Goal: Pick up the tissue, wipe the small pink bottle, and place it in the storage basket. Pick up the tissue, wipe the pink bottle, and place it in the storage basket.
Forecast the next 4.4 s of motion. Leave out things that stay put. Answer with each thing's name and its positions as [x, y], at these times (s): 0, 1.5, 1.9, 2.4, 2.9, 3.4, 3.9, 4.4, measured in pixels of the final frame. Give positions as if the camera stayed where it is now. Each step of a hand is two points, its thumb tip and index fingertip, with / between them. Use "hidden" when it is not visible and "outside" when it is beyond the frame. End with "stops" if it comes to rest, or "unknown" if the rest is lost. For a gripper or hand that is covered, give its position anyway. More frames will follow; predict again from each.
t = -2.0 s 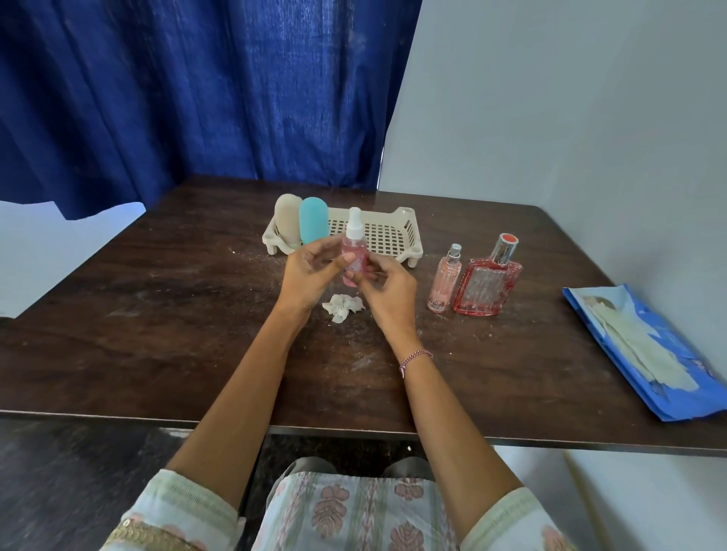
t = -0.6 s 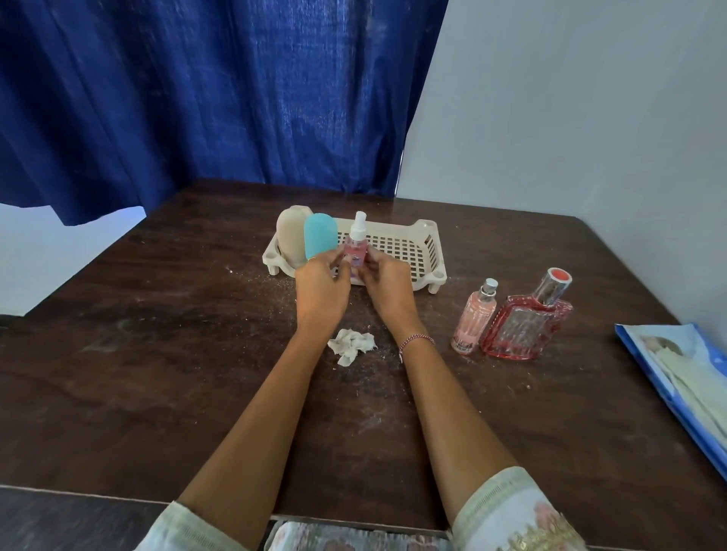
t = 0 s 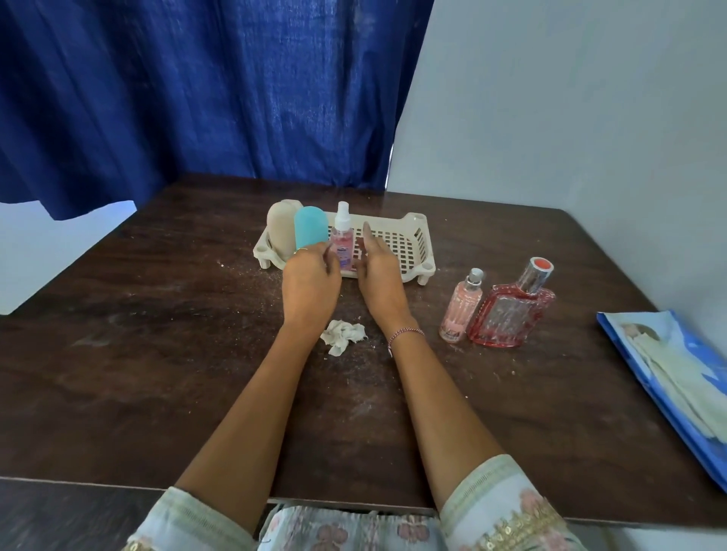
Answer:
pink bottle with silver nozzle: [460, 309] [427, 290] [343, 270] [328, 275] [343, 284] [353, 291] [355, 295] [349, 299]
crumpled white tissue: [342, 335] [342, 335] [342, 335] [336, 336] [372, 282] [374, 279] [372, 283] [360, 290]
left hand: [331, 247]/[329, 243] [432, 273]/[428, 257] [351, 247]/[340, 233] [329, 253]/[323, 243] [344, 260]/[341, 249] [349, 268]/[354, 252] [353, 270]/[361, 258] [353, 263]/[367, 257]
right hand: [361, 260]/[368, 221] [449, 273]/[443, 235] [376, 282]/[376, 267] [330, 338]/[336, 317] [373, 279]/[382, 263] [377, 270]/[381, 259] [379, 277]/[373, 266] [372, 287]/[364, 270]

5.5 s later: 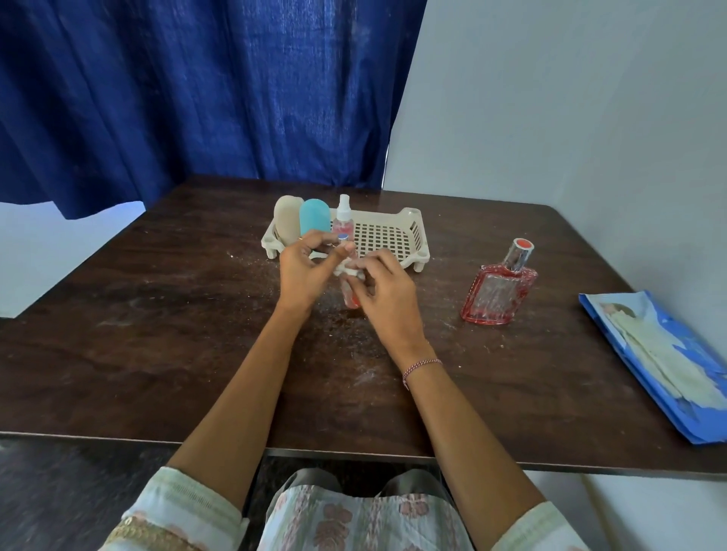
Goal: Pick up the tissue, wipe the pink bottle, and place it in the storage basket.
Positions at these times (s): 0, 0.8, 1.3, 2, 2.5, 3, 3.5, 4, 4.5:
pink bottle with silver nozzle: [348, 281] [343, 267] [353, 267] [350, 267] [357, 269] [359, 275] [359, 278] stops
crumpled white tissue: [348, 268] [356, 298] [374, 283] [366, 275] [376, 280] [382, 280] [385, 292] [372, 279] [374, 268]
left hand: [349, 244]/[345, 240] [337, 236]/[326, 245] [348, 242]/[335, 250] [347, 243]/[333, 251] [344, 243]/[343, 245] [345, 245]/[348, 228] stops
right hand: [352, 279]/[356, 265] [356, 297]/[360, 283] [373, 278]/[377, 268] [367, 269]/[371, 260] [374, 275]/[378, 266] [374, 278]/[379, 272] [371, 286]/[380, 285] [368, 277]/[371, 266] [371, 267]/[372, 254]

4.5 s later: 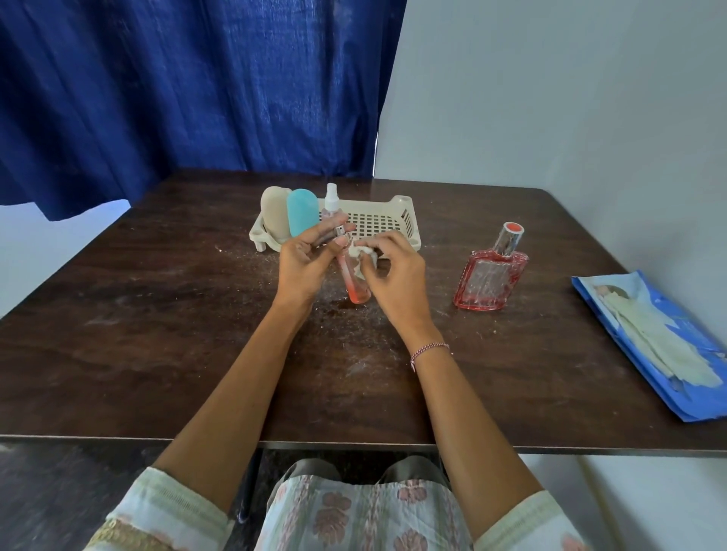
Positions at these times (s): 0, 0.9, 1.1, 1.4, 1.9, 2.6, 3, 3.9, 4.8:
pink bottle with silver nozzle: [351, 270] [351, 271] [352, 271] [350, 274] [351, 275] [345, 266] [342, 264] [340, 269] [329, 272]
crumpled white tissue: [362, 257] [347, 254] [358, 251] [352, 252] [348, 254] [358, 293] [355, 292] [348, 302] [333, 272]
left hand: [344, 242]/[337, 215] [344, 241]/[340, 219] [344, 242]/[342, 217] [341, 241]/[344, 215] [341, 241]/[345, 217] [336, 240]/[334, 217] [333, 235]/[336, 218] stops
right hand: [360, 256]/[362, 243] [354, 267]/[348, 247] [364, 257]/[361, 242] [367, 260]/[357, 245] [358, 260]/[358, 241] [363, 294]/[359, 283] [359, 295]/[359, 283] [354, 302]/[350, 292] [340, 271]/[335, 260]

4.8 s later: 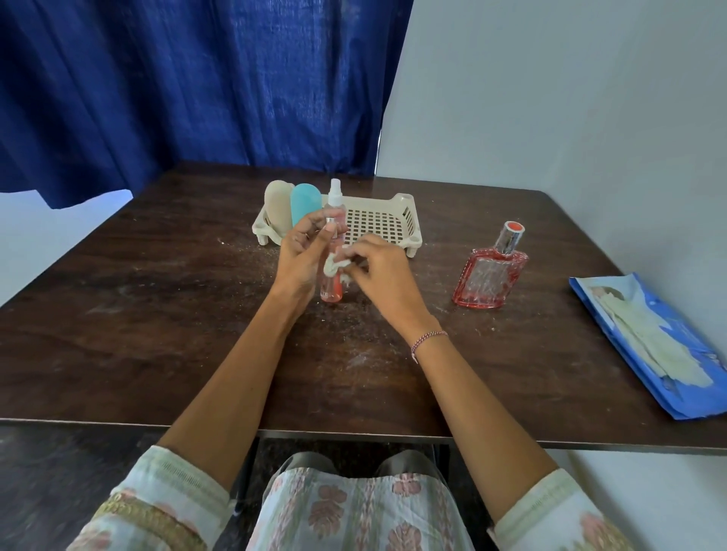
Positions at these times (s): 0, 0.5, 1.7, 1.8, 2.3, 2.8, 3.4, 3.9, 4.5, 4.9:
pink bottle with silver nozzle: [332, 267] [328, 264] [300, 256] [295, 259] [300, 260] [307, 257] [333, 277] [335, 291] [341, 271] [347, 265]
crumpled white tissue: [335, 267] [334, 291] [327, 279] [323, 278] [325, 271] [328, 277] [349, 242] [352, 257] [363, 253] [370, 263]
left hand: [336, 225]/[342, 215] [325, 222]/[337, 210] [281, 214]/[290, 208] [272, 221]/[281, 215] [278, 229]/[293, 228] [282, 229]/[314, 230] [345, 231]/[357, 238] [350, 251]/[356, 248] [339, 230]/[339, 223] [341, 237]/[338, 222]
right hand: [342, 266]/[338, 255] [339, 293]/[336, 280] [332, 278]/[327, 262] [327, 282]/[323, 263] [317, 274]/[324, 264] [316, 280]/[326, 271] [363, 252]/[357, 228] [362, 254]/[360, 256] [358, 256]/[347, 252] [360, 264]/[363, 260]

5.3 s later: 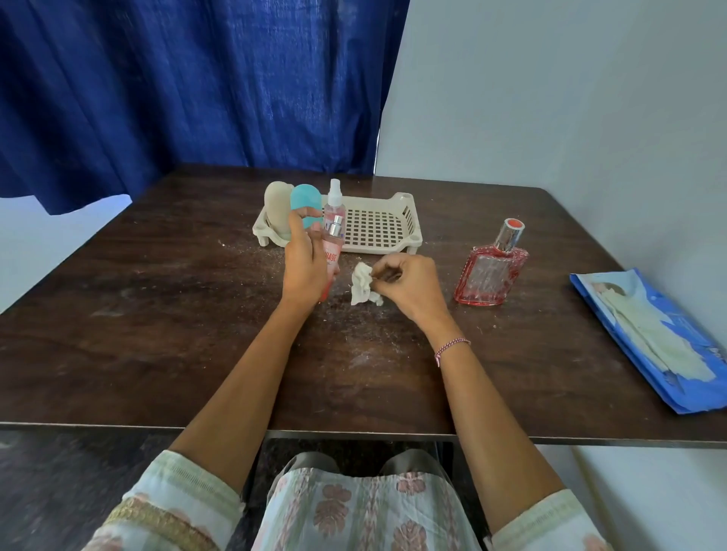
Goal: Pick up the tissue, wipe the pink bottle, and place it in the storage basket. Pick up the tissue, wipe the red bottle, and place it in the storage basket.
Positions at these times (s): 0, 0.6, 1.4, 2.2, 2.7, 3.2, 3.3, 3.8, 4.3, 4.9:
pink bottle with silver nozzle: [331, 255] [333, 251] [372, 212] [356, 208] [355, 210] [363, 200] stops
square red perfume bottle: [491, 273] [491, 273] [491, 273] [491, 273] [491, 273] [491, 273] [491, 273] [491, 273] [489, 272] [381, 249]
crumpled white tissue: [363, 285] [367, 310] [373, 305] stops
left hand: [317, 222]/[315, 210] [327, 220]/[336, 228] [351, 222]/[348, 211] [341, 229]/[347, 227] [335, 228]/[340, 230] [352, 232]/[357, 226] [360, 230]/[365, 225] [446, 243]/[453, 235] [473, 262]/[465, 244] [367, 243]/[358, 225]
right hand: [369, 284]/[368, 275] [372, 293]/[358, 291] [359, 233]/[370, 218] [349, 230]/[354, 220] [358, 239]/[365, 220] [374, 243]/[375, 230] [379, 247]/[377, 234] [517, 211]/[508, 197] [516, 262]/[527, 247] [403, 235]/[412, 220]

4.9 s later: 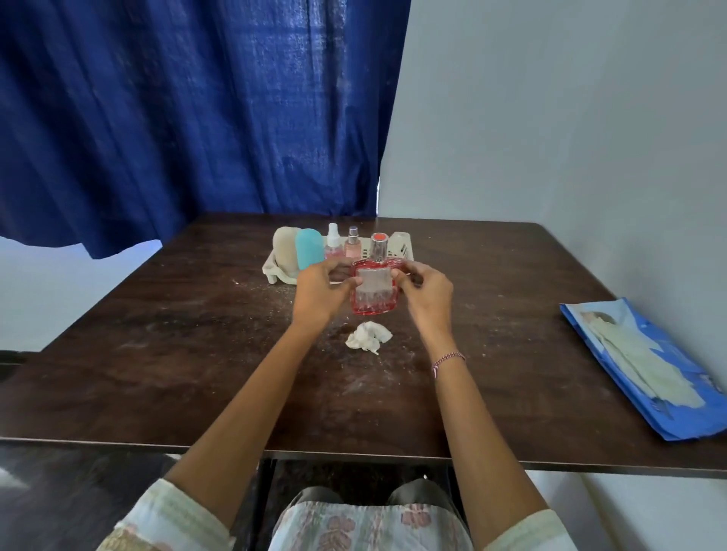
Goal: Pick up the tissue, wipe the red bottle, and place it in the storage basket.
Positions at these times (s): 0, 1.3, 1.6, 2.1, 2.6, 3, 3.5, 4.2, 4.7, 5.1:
square red perfume bottle: [374, 284] [344, 294] [343, 294] [339, 296] [336, 298] [337, 299] [340, 295] [337, 295] [335, 289] [332, 290]
crumpled white tissue: [368, 336] [360, 338] [377, 272] [355, 278] [334, 289] [332, 286] [329, 300] [330, 298] [322, 314] [339, 311]
left hand: [361, 279]/[354, 264] [345, 255]/[355, 239] [342, 257]/[350, 236] [343, 255]/[353, 240] [343, 255]/[352, 240] [344, 256]/[348, 239] [344, 259]/[350, 244] [340, 257]/[345, 238] [327, 248]/[329, 236] [318, 245]/[319, 235]
right hand: [393, 271]/[403, 258] [358, 344]/[356, 323] [377, 272]/[382, 256] [359, 283]/[359, 269] [343, 294]/[340, 279] [340, 294]/[338, 280] [337, 307]/[336, 294] [336, 309]/[334, 298] [328, 317]/[328, 307] [342, 312]/[341, 304]

